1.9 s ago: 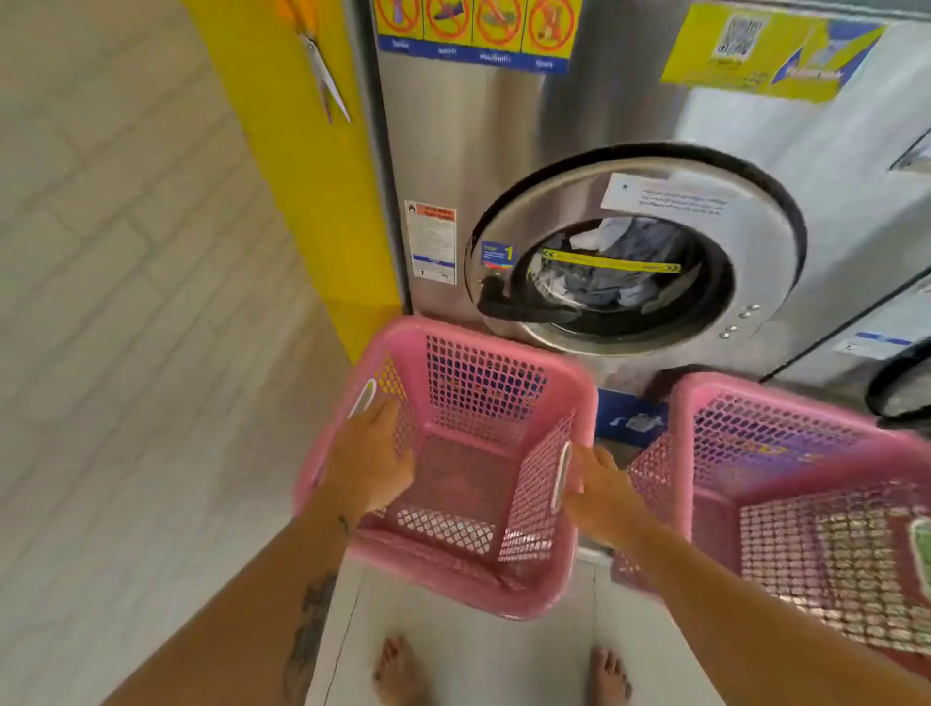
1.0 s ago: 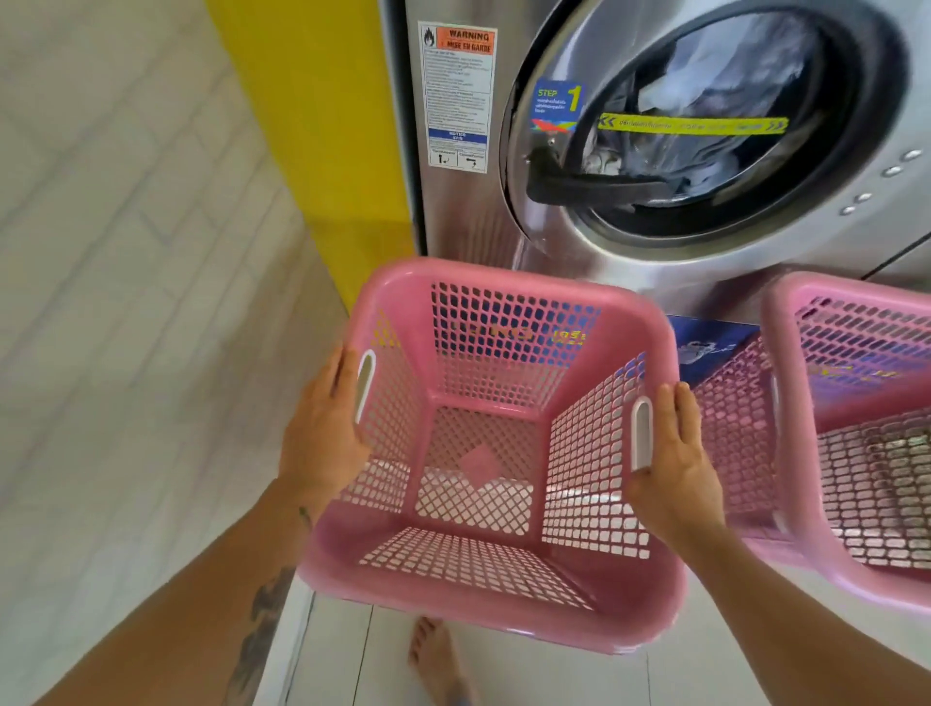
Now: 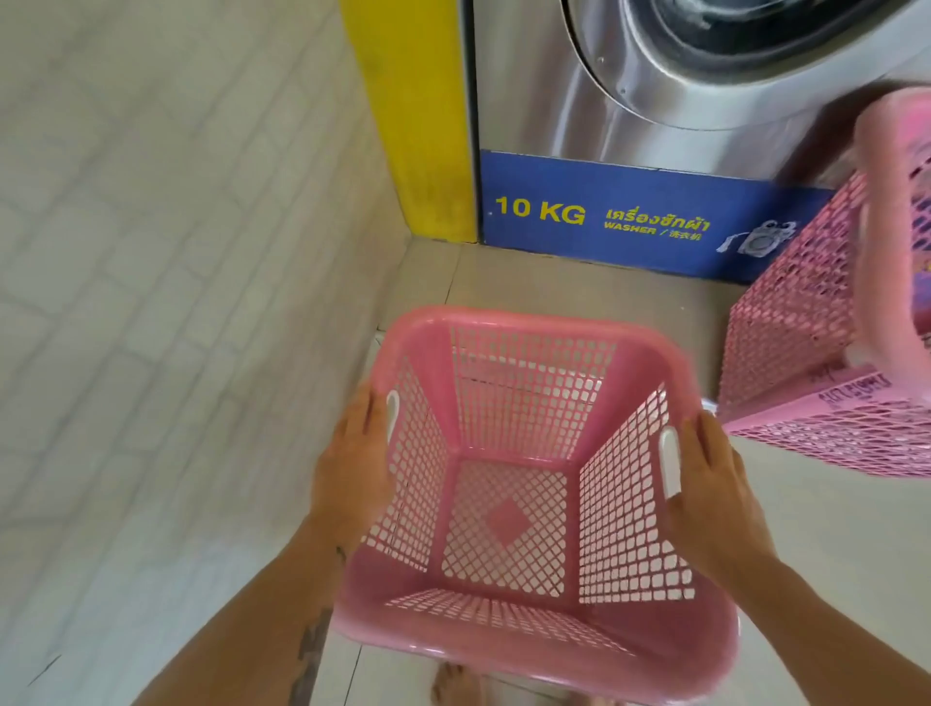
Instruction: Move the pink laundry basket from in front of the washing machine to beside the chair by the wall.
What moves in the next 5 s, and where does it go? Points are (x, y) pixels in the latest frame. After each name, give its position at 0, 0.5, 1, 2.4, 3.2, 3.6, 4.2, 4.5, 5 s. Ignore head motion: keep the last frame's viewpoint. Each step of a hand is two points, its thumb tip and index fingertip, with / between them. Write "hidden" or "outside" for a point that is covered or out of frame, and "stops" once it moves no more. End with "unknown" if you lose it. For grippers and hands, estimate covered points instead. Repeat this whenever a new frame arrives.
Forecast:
pink square laundry basket: (531, 502) (507, 487) (502, 468) stops
pink square laundry basket: (844, 306) (844, 306) (844, 306) (923, 362) (881, 572) (848, 540) (755, 489) stops
left hand: (381, 462)/(384, 386) (376, 470)/(379, 392) (508, 376)/(531, 339) (891, 347)/(920, 261) (827, 600)/(807, 516) (790, 593)/(781, 513) outside outside unknown
right hand: (674, 503)/(681, 423) (650, 528)/(658, 449) (843, 479)/(869, 408) outside outside outside outside unknown

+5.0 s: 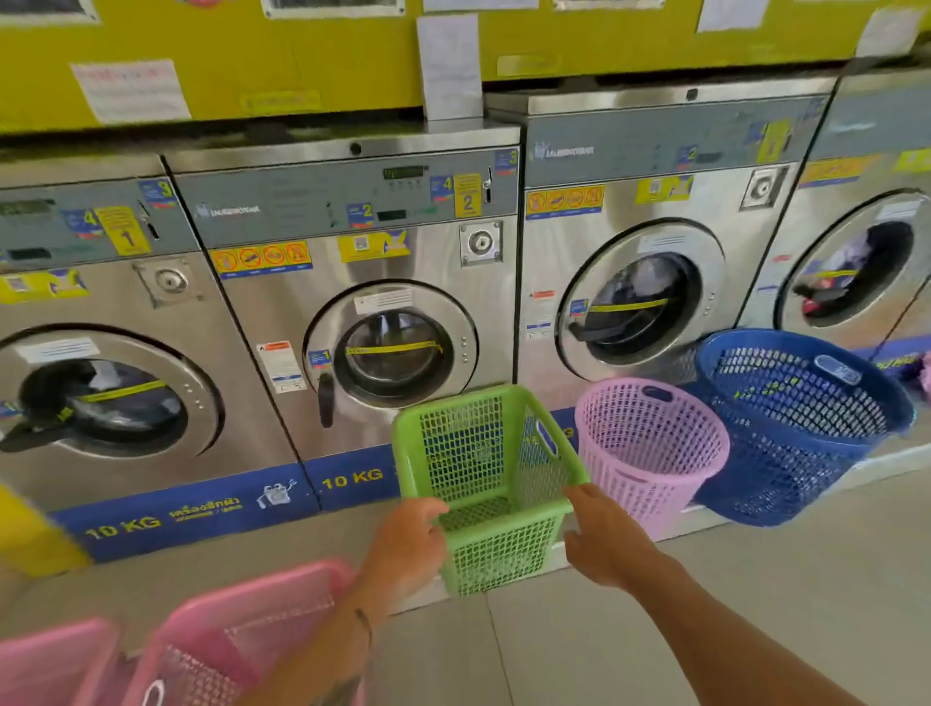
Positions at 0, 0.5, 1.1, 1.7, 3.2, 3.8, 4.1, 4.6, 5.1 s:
green square laundry basket: (487, 480) (487, 480) (490, 501) (489, 502) (505, 635) stops
left hand: (430, 527)/(450, 504) (439, 459)/(433, 434) (421, 493)/(411, 459) (414, 510)/(407, 470) (422, 666)/(413, 618) (420, 672)/(423, 647) (289, 689)/(307, 652) outside outside
right hand: (574, 530)/(563, 483) (559, 445)/(544, 425) (546, 437)/(535, 409) (563, 461)/(545, 428) (592, 630)/(577, 574) (589, 616)/(568, 560) (479, 598)/(461, 547) outside/(44, 662) outside

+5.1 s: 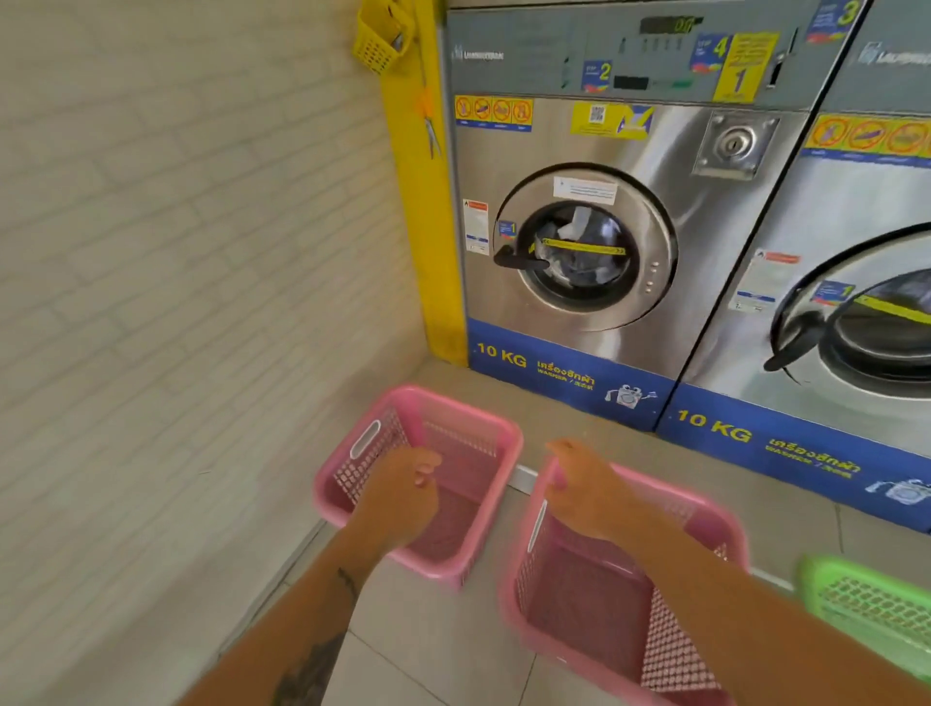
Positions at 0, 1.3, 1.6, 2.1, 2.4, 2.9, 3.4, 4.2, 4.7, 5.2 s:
pink square laundry basket: (422, 480) (420, 481) (400, 479) (372, 491) (336, 588) outside hidden hidden hidden hidden
left hand: (420, 483)/(442, 461) (358, 447)/(372, 410) (329, 442)/(335, 403) (231, 474)/(227, 428) (102, 679)/(69, 598) outside unknown
right hand: (558, 486)/(550, 454) (483, 488)/(499, 443) (479, 459)/(488, 416) (460, 426)/(440, 372) (447, 445)/(398, 381) (387, 691)/(335, 621) outside unknown

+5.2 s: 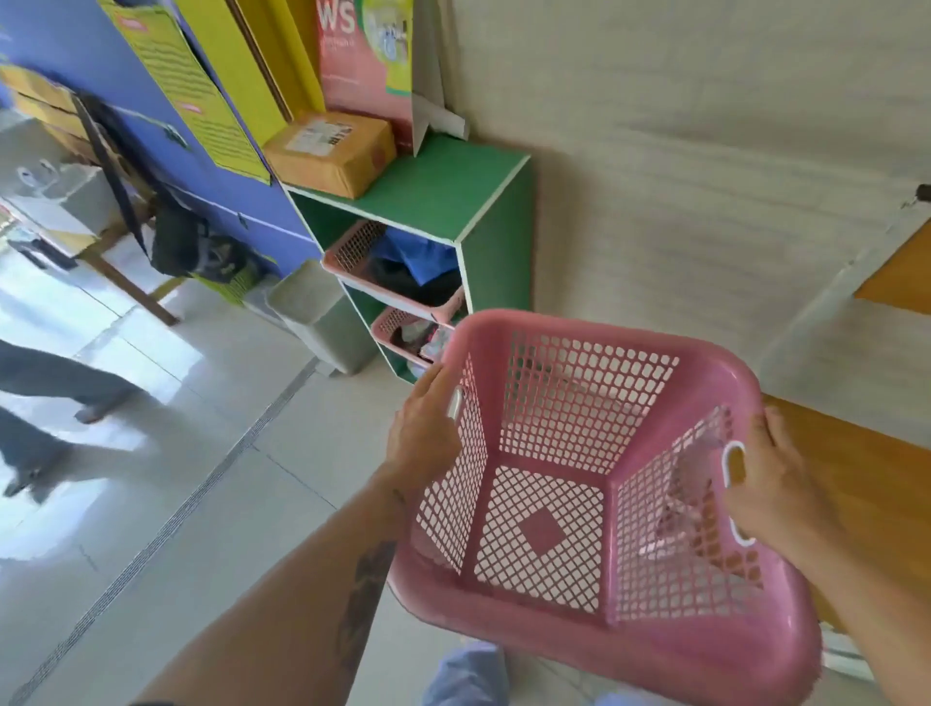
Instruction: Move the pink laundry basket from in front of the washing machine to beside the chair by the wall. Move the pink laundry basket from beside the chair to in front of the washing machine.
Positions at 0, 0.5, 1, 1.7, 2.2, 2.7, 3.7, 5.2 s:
pink square laundry basket: (589, 502) (580, 476) (567, 471) (677, 544) stops
left hand: (442, 421)/(474, 352) (490, 410)/(508, 380) (490, 415)/(512, 387) (598, 379)/(626, 380) outside unknown
right hand: (736, 491)/(760, 407) (677, 487)/(706, 432) (646, 506)/(677, 455) (805, 510)/(841, 477) unknown

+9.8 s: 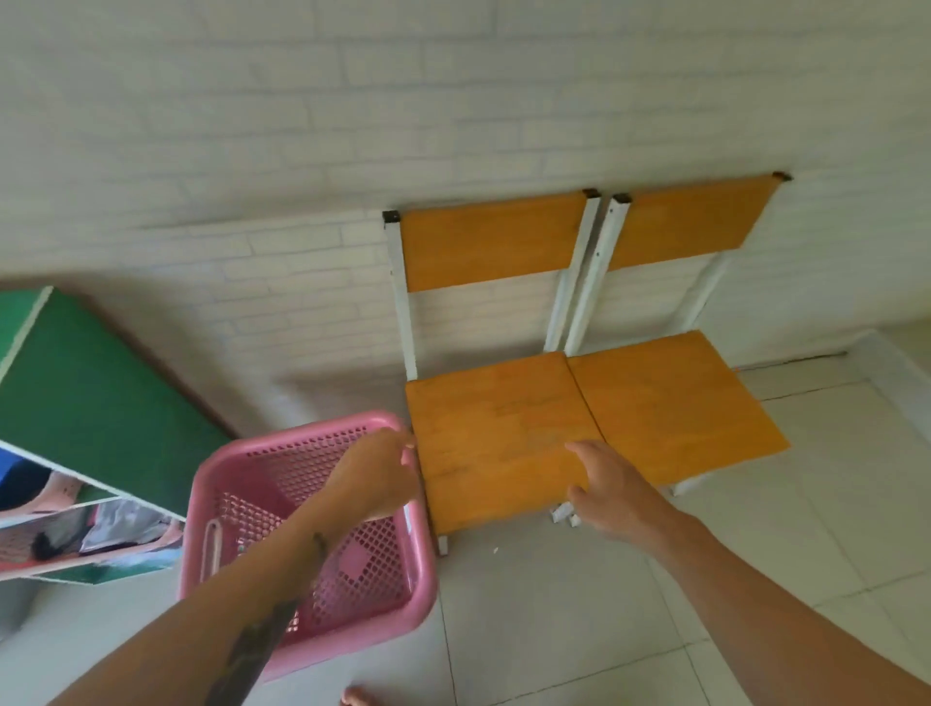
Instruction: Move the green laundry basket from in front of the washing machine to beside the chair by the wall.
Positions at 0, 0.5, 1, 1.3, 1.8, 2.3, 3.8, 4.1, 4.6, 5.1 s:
left hand: (402, 471)/(421, 445) (917, 425)/(928, 415) outside outside outside outside outside outside outside outside
right hand: (573, 481)/(571, 435) outside outside outside outside outside outside outside outside outside

